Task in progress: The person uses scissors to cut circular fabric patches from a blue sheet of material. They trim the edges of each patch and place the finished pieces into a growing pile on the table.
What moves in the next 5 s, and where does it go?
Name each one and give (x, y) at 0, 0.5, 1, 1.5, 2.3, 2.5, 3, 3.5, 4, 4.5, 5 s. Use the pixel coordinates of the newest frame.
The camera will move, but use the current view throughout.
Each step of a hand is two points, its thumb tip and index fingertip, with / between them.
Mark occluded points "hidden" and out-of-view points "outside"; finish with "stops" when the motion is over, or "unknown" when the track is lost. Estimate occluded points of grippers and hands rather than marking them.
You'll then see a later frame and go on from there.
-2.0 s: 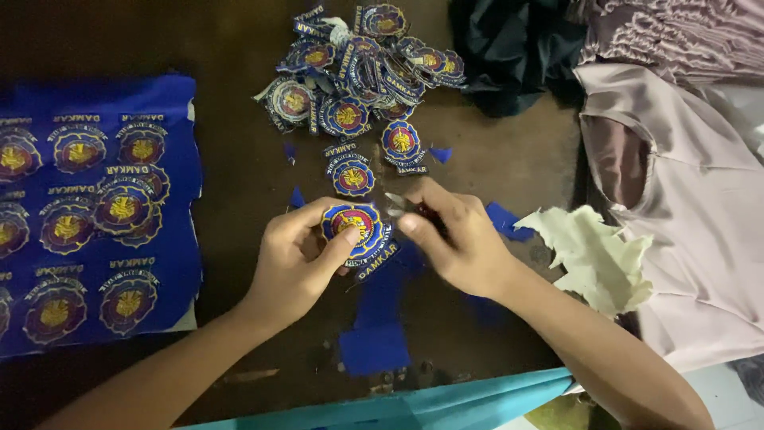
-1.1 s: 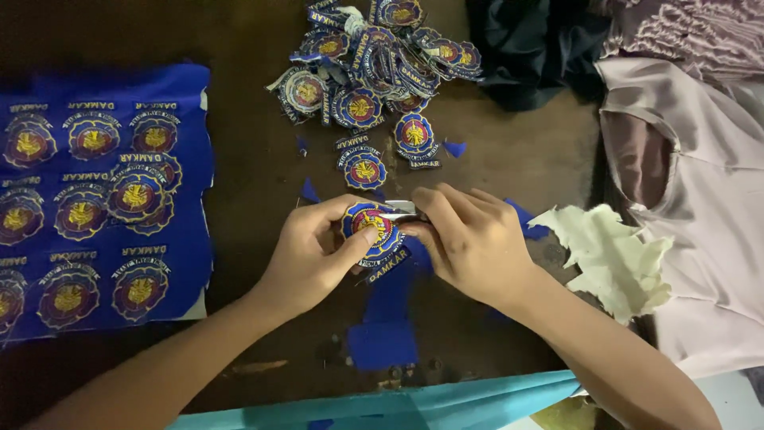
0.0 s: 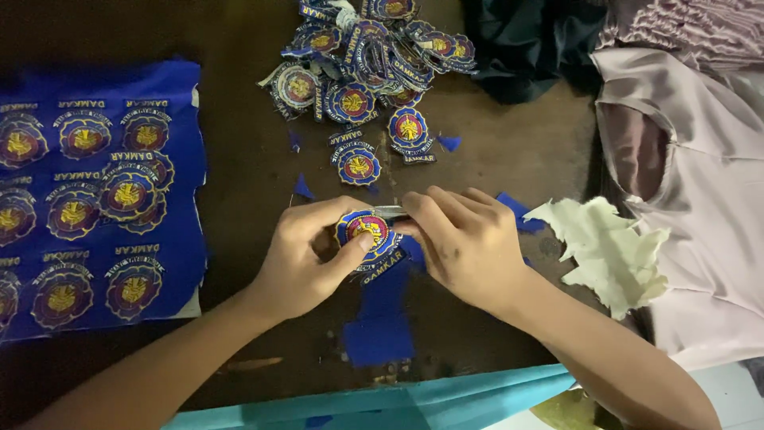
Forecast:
round embroidered DAMKAR patch: (366, 240) (370, 240) (359, 210) (363, 216) (367, 221) (369, 223) (369, 221) (368, 221) (371, 226) (372, 229) (368, 222)
small thread snip scissors: (399, 214) (401, 214) (404, 207) (407, 208) (405, 215) (413, 211) (413, 208) (415, 211) (413, 211) (413, 214) (421, 213)
left hand: (374, 235)/(381, 227) (371, 235)/(381, 230) (361, 212)/(362, 191) (368, 221)/(365, 196) (373, 225)/(371, 201) (377, 229)/(377, 203) (375, 225)/(371, 198) (373, 226)/(375, 199) (376, 228)/(374, 202) (382, 232)/(381, 204) (376, 229)/(377, 203)
right hand: (395, 223)/(406, 209) (401, 222)/(408, 214) (396, 221)/(413, 205) (402, 218)/(415, 206) (398, 223)/(414, 206) (398, 227)/(416, 207) (403, 221)/(420, 205) (408, 224)/(423, 207) (410, 223)/(424, 209) (406, 224)/(423, 211) (412, 226)/(430, 210)

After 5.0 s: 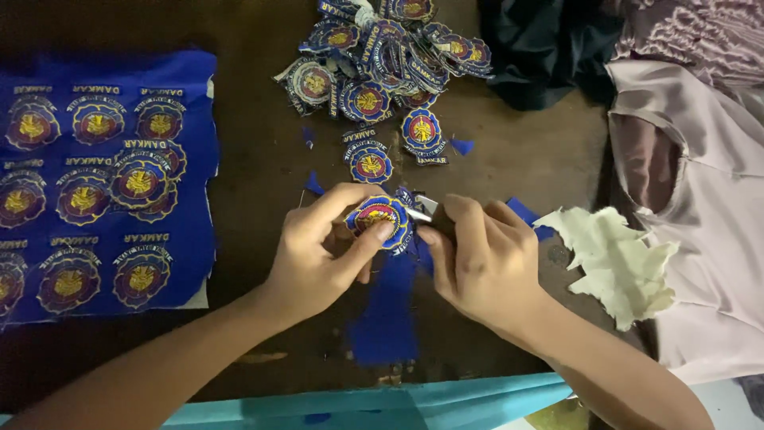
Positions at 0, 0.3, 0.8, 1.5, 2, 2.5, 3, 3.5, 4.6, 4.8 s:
round embroidered DAMKAR patch: (381, 221) (382, 225) (389, 238) (388, 227) (382, 226) (389, 227) (404, 206) (400, 197) (360, 190) (360, 174)
small thread snip scissors: (433, 215) (426, 214) (425, 222) (417, 221) (422, 218) (446, 205) (464, 195) (460, 205) (417, 215) (416, 214)
left hand: (388, 228)/(390, 202) (391, 231)/(391, 205) (400, 241)/(401, 217) (393, 234)/(396, 218) (388, 229)/(392, 217) (394, 238)/(395, 211) (419, 263)/(402, 184) (396, 223)/(395, 227) (378, 209)/(372, 187) (374, 211)/(370, 185)
right hand: (424, 227)/(442, 213) (417, 223)/(436, 214) (411, 236)/(432, 221) (412, 235)/(427, 223) (421, 232)/(430, 229) (420, 218)/(445, 207) (437, 194)/(440, 209) (427, 207)/(429, 213) (406, 228)/(421, 209) (411, 230)/(421, 207)

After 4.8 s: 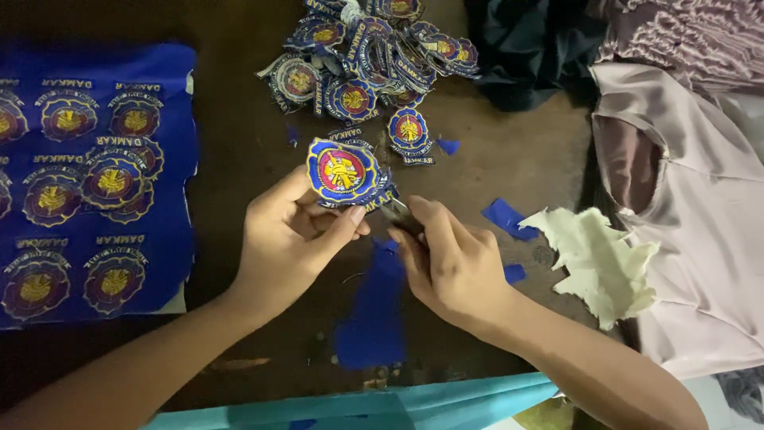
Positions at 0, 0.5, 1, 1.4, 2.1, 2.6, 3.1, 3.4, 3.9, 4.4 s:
round embroidered DAMKAR patch: (346, 176) (360, 158) (361, 156) (359, 162) (356, 163) (359, 164) (355, 167) (356, 169) (352, 167) (350, 175)
small thread snip scissors: (403, 216) (405, 213) (397, 217) (394, 221) (392, 219) (390, 214) (380, 221) stops
left hand: (360, 213)/(356, 187) (358, 206)/(355, 166) (360, 203)/(340, 153) (363, 207)/(341, 162) (365, 210)/(342, 167) (365, 212)/(344, 160) (367, 222)/(353, 183) (368, 226)/(357, 183) (367, 222)/(357, 181) (368, 223)/(361, 189)
right hand: (398, 232)/(409, 210) (399, 227)/(413, 201) (392, 229)/(401, 203) (387, 233)/(399, 206) (389, 230)/(399, 207) (391, 226)/(398, 197) (397, 228)/(389, 203) (385, 228)/(401, 218) (382, 234)/(395, 212) (383, 232)/(399, 225)

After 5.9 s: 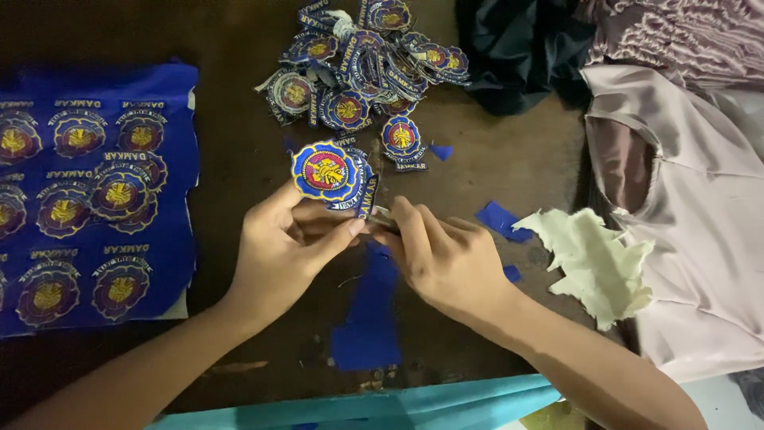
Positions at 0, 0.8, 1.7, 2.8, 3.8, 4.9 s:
round embroidered DAMKAR patch: (331, 177) (332, 180) (336, 180) (329, 185) (333, 187) (338, 194)
left hand: (360, 226)/(351, 197) (361, 228)/(351, 198) (362, 228)/(352, 196) (361, 229)/(353, 201) (363, 233)/(356, 205) (367, 237)/(352, 223)
right hand: (375, 233)/(396, 206) (375, 234)/(396, 212) (377, 235)/(396, 215) (388, 234)/(397, 215) (380, 234)/(399, 221) (380, 239)/(395, 217)

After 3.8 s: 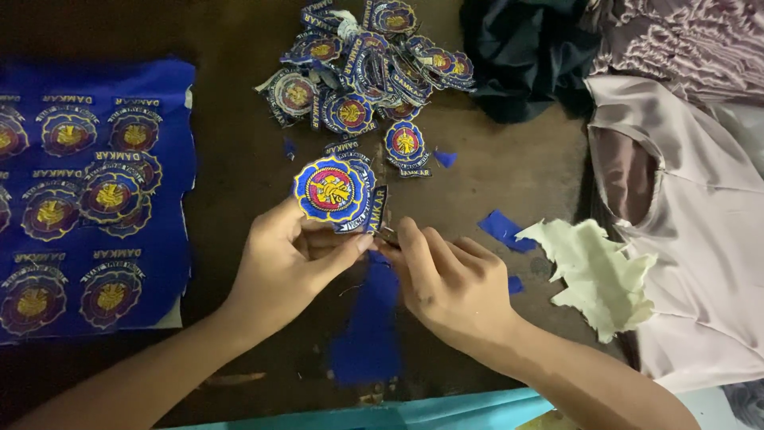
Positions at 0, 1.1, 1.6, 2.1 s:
left hand: (367, 243)/(360, 213) (371, 248)/(356, 232) (368, 242)/(364, 219) (365, 240)/(357, 208)

